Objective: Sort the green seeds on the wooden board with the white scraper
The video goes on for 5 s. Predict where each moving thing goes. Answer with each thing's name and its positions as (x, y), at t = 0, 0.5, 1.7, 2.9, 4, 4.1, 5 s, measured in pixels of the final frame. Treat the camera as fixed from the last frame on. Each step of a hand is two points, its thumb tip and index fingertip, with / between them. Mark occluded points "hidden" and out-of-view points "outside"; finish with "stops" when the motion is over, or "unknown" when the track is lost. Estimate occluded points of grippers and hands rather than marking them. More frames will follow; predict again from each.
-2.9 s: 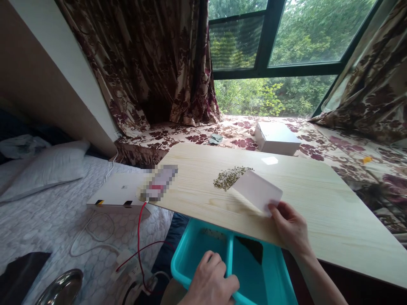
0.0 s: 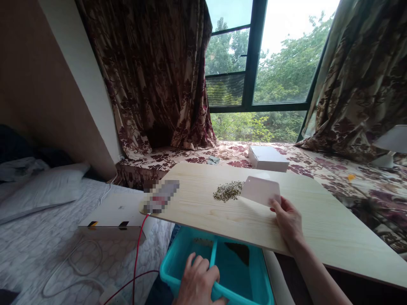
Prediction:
white plastic scraper: (261, 191) (256, 192) (253, 194) (249, 195) (249, 198) stops
teal two-compartment plastic bin: (214, 269) (205, 263) (203, 265) stops
left hand: (220, 296)/(213, 284) (208, 275)/(208, 273) (208, 279)/(207, 278) (207, 277)/(206, 276) (207, 274)/(203, 274) stops
right hand: (271, 199)/(271, 196) (268, 199)/(268, 194) (265, 199)/(265, 195) (262, 201)/(261, 196) (262, 202)/(260, 198) stops

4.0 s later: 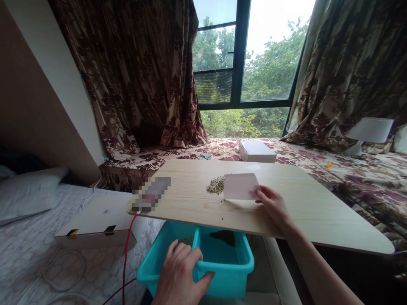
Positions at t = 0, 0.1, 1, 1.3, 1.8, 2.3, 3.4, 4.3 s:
white plastic scraper: (242, 186) (240, 188) (239, 187) (237, 196) (239, 179) (239, 182) stops

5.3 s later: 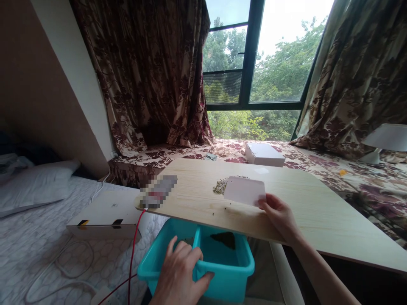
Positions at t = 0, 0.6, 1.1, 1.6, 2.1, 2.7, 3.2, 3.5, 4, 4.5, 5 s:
white plastic scraper: (245, 191) (238, 207) (244, 189) stops
teal two-compartment plastic bin: (196, 258) (191, 256) (206, 258) (205, 257) (203, 258) stops
left hand: (203, 269)/(200, 267) (198, 266)/(195, 266) (212, 273)/(204, 270) (204, 265)/(204, 270) (204, 276)/(203, 271) stops
right hand: (258, 199)/(256, 198) (255, 216)/(253, 213) (255, 195)/(252, 193) stops

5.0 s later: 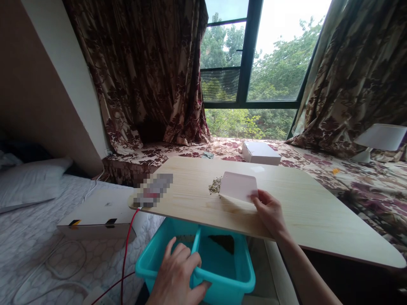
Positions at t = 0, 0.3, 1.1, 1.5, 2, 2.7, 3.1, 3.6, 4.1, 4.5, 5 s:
white plastic scraper: (238, 186) (236, 188) (227, 185) (226, 187) (237, 187) (240, 185) (239, 185) (239, 186) (237, 187) (241, 187) (241, 188)
teal two-compartment plastic bin: (196, 258) (196, 259) (186, 254) (184, 253) (191, 257) (200, 262) stops
left hand: (197, 276)/(197, 272) (196, 275)/(196, 273) (191, 266)/(188, 267) (190, 265)/(187, 265) (195, 272)/(192, 270) (198, 285)/(198, 280) (198, 285)/(198, 281) (198, 285)/(198, 281) (196, 285)/(198, 281) (195, 283)/(196, 279) (195, 282)/(195, 278)
right hand: (252, 194)/(250, 192) (250, 196)/(248, 193) (239, 191)/(238, 190) (238, 194)/(238, 194) (250, 197)/(249, 194) (253, 192)/(250, 187) (252, 192)/(250, 188) (251, 193)/(249, 188) (250, 193)/(248, 190) (255, 193)/(252, 189) (255, 194)/(253, 190)

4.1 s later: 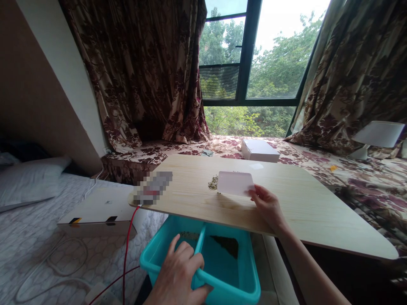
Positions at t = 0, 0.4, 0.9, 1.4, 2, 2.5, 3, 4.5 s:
white plastic scraper: (236, 184) (240, 184) (240, 185) (235, 186) (237, 184) (236, 192) (228, 197) (248, 183)
teal two-compartment plastic bin: (200, 258) (199, 256) (198, 256) (199, 256) (198, 255) (194, 252) (189, 251) (200, 255)
left hand: (196, 279)/(198, 275) (196, 277)/(197, 274) (195, 276)/(196, 273) (194, 277)/(196, 273) (192, 276)/(194, 272) (188, 272)/(191, 267) (188, 268)/(188, 263) (193, 277)/(196, 272)
right hand: (249, 189)/(247, 187) (254, 190)/(251, 186) (255, 191)/(252, 187) (250, 191)/(247, 188) (250, 190)/(248, 188) (250, 198)/(248, 197) (241, 201)/(240, 202) (261, 191)/(258, 187)

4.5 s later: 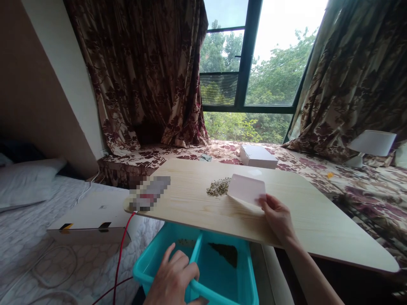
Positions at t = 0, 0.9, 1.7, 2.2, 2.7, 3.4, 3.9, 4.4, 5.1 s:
white plastic scraper: (247, 190) (244, 191) (246, 189) (245, 190) (245, 191) (241, 194) (239, 212) (246, 187) (243, 191)
right hand: (260, 198)/(257, 194) (256, 197)/(254, 194) (259, 197)/(257, 193) (259, 198)/(257, 194) (258, 198)/(256, 194) (254, 200)/(252, 198) (256, 218)/(254, 216) (257, 197)/(255, 193) (256, 198)/(253, 196)

